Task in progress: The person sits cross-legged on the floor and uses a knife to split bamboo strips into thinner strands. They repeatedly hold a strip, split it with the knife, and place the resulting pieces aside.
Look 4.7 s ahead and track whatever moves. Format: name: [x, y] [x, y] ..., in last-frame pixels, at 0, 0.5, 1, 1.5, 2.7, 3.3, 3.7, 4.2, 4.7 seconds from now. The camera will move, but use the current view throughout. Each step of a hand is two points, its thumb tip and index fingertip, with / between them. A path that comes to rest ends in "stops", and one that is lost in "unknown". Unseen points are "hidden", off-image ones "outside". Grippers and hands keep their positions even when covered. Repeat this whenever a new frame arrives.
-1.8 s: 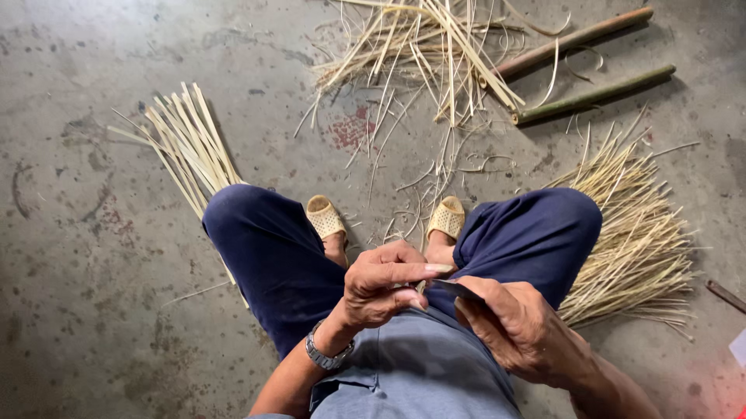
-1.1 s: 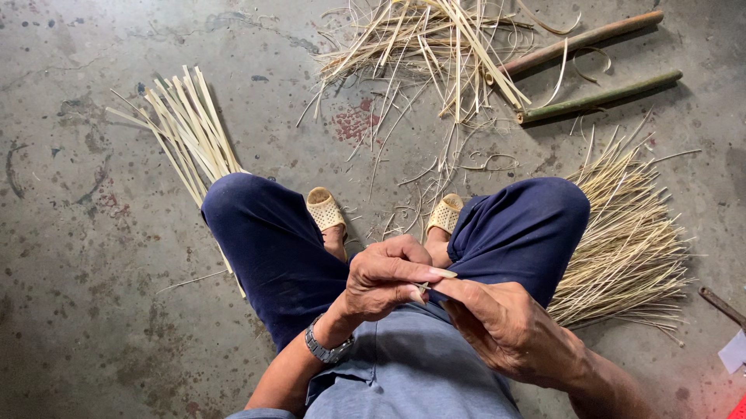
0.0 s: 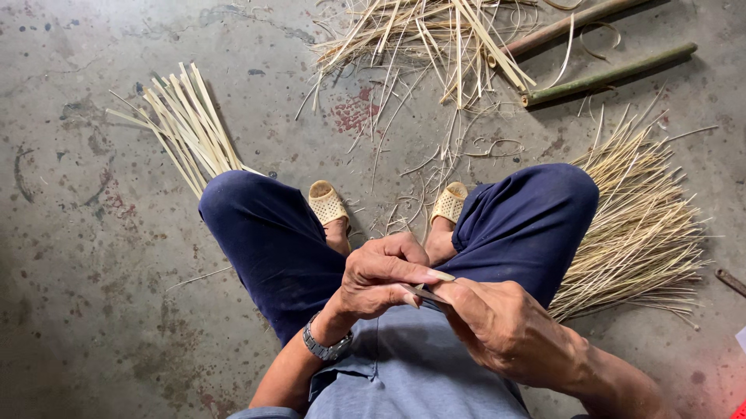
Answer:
wooden-handled knife: [455, 304] [449, 314] [452, 311] [452, 302] [494, 223] [499, 187] [531, 201] [508, 196] [523, 160]
long bamboo strip: [420, 289] [423, 298] [429, 300] [431, 293] [440, 220] [445, 184] [442, 166] [431, 159] [439, 137]
left hand: [416, 306]/[433, 274] [418, 313]/[437, 286] [429, 320]/[441, 285] [434, 310]/[440, 282] [444, 236]/[439, 192] [439, 201]/[440, 207] [442, 177]/[446, 168] [431, 172]/[431, 191] [410, 181]/[416, 185]
right hand: [450, 317]/[433, 282] [447, 320]/[439, 294] [454, 329]/[439, 292] [455, 325]/[433, 281] [484, 244]/[475, 210] [490, 187]/[495, 194] [485, 150]/[493, 165] [458, 151]/[452, 167] [492, 110]/[486, 130]

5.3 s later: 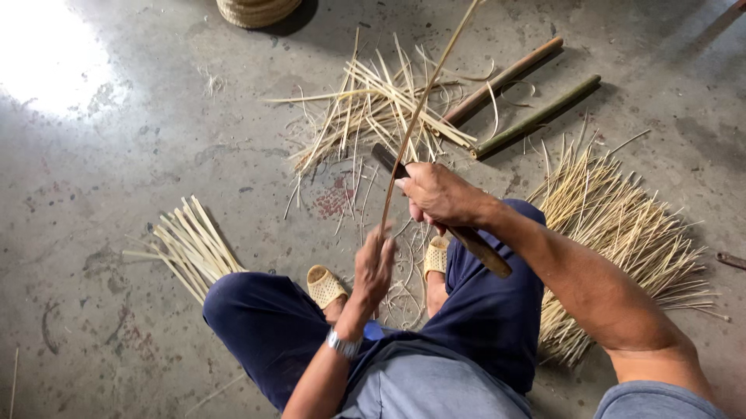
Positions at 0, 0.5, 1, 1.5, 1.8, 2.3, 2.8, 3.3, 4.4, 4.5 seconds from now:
wooden-handled knife: [443, 211] [431, 231] [423, 231] [407, 247] [404, 238] [402, 221] [394, 274] [432, 257] [420, 343] [420, 343]
long bamboo strip: [397, 163] [391, 175] [393, 175] [365, 180] [351, 263] [385, 260] [304, 195] [329, 242] [393, 340] [394, 341]
thin pale bamboo strand: hidden hidden hidden [384, 241] [386, 178] [402, 186] [393, 203] stops
left hand: [389, 244]/[390, 228] [382, 243]/[388, 242] [376, 254]/[381, 253] [377, 254]/[391, 251] [344, 260]/[349, 246] [392, 277]/[398, 270] [255, 133]/[248, 97] [336, 222]/[332, 199] [399, 350]/[393, 324] [399, 352]/[394, 325]
right hand: [399, 180]/[414, 196] [387, 209]/[396, 220] [392, 209]/[400, 220] [382, 227]/[386, 228] [380, 220]/[382, 218] [386, 193]/[382, 196] [362, 262]/[367, 263] [426, 223]/[412, 224] [420, 355]/[398, 333] [423, 355]/[396, 331]

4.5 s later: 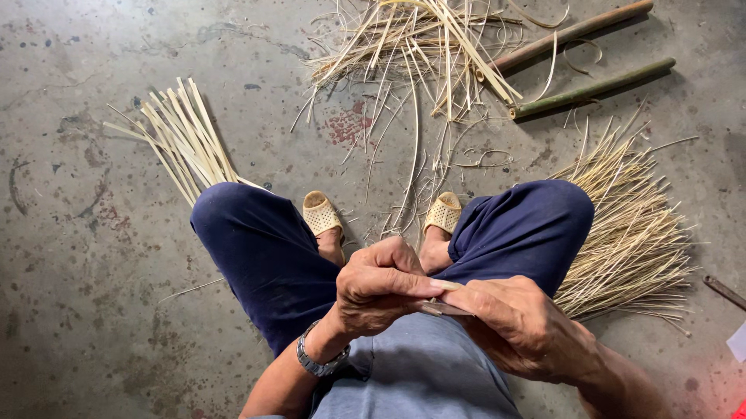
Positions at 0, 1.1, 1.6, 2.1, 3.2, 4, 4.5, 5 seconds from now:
wooden-handled knife: [464, 312] [470, 339] [470, 346] [477, 361] [463, 346] [471, 300] [499, 273] [495, 237]
long bamboo strip: [432, 301] [359, 265] [374, 271] [375, 282] [362, 286] [435, 288] [456, 266] [434, 238]
left hand: [435, 313]/[437, 286] [439, 330]/[443, 312] [440, 341]/[446, 318] [431, 366]/[437, 346] [441, 343]/[441, 325] [436, 305]/[436, 266] [454, 276]/[449, 256] [418, 243]/[421, 224]
right hand: [459, 322]/[445, 295] [461, 348]/[450, 321] [462, 349]/[451, 325] [458, 363]/[449, 340] [478, 363]/[447, 328] [466, 313]/[459, 287] [480, 291]/[471, 276] [483, 257]/[478, 242]

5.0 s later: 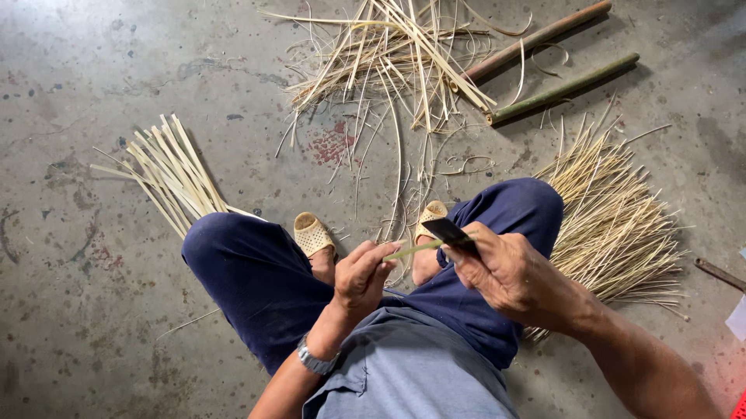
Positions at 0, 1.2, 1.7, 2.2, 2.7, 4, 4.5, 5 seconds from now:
wooden-handled knife: [466, 244] [495, 155] [473, 167] [457, 173] [448, 188] [440, 201] [433, 201] [428, 221]
long bamboo strip: [410, 250] [427, 113] [422, 103] [418, 103] [418, 104] [420, 112] [409, 128] [398, 133]
left hand: [397, 256]/[398, 237] [406, 157]/[409, 152] [407, 155]/[405, 135] [394, 169]/[397, 157] [390, 173]/[392, 154] [383, 191]/[385, 179] [377, 208]/[378, 201] [382, 198]/[384, 200]
right hand: [456, 264]/[451, 250] [454, 104]/[458, 129] [429, 118]/[437, 136] [421, 129]/[432, 146] [411, 144]/[416, 160] [397, 165]/[404, 180] [397, 166]/[406, 176] [390, 192]/[391, 203]

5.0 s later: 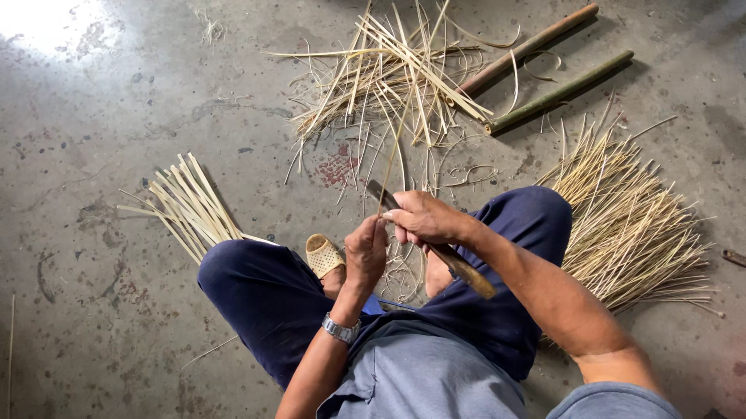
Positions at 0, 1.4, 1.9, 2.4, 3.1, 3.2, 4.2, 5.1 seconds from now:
wooden-handled knife: [429, 239] [412, 238] [422, 252] [421, 228] [440, 266] [454, 235] [466, 309] [447, 334]
long bamboo strip: [392, 157] [368, 204] [314, 158] [368, 218] [308, 215] [350, 211] [419, 305] [419, 328]
thin pale bamboo strand: hidden [389, 231] [410, 167] [403, 150] [411, 164] stops
left hand: [383, 220]/[385, 222] [379, 241]/[389, 236] [350, 250]/[360, 241] [379, 239]/[380, 218] [255, 110]/[274, 106] [348, 174]/[349, 171] [426, 314]/[419, 291] [421, 335]/[415, 315]
right hand: [389, 215]/[392, 225] [387, 209]/[392, 208] [394, 226]/[405, 228] [398, 203]/[395, 210] [398, 233]/[403, 211] [437, 213]/[427, 205] [457, 319]/[440, 297] [451, 349]/[431, 324]

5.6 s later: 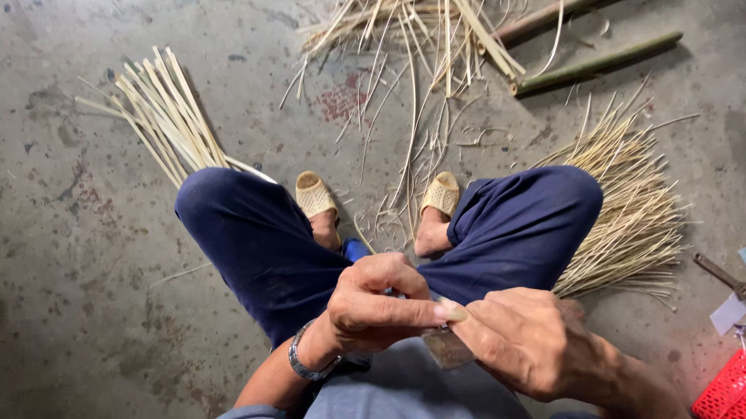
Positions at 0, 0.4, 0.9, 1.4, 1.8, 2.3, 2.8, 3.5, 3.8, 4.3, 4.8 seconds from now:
wooden-handled knife: [472, 339] [477, 346] [469, 328] [472, 317] [470, 317] [468, 316] [471, 321] [468, 329] [459, 325] [458, 307] [452, 288]
long bamboo strip: [371, 249] [368, 259] [361, 257] [435, 305] [435, 305] [435, 304] [439, 308] [338, 252] [339, 254] [339, 249] [332, 252]
left hand: [442, 329]/[444, 312] [433, 340]/[433, 323] [438, 321]/[435, 301] [435, 315]/[433, 290] [436, 311]/[434, 292] [435, 308]/[432, 291] [439, 314]/[441, 294] [434, 322]/[440, 304] [431, 323]/[434, 310] [434, 310]/[435, 297] [433, 303]/[428, 287]
right hand: [470, 342]/[456, 316] [468, 362]/[447, 326] [469, 335]/[443, 305] [467, 325]/[453, 301] [464, 325]/[450, 302] [462, 324]/[447, 300] [467, 327]/[453, 304] [472, 329]/[452, 303] [474, 326]/[455, 305] [469, 319]/[450, 296] [462, 305]/[451, 287]

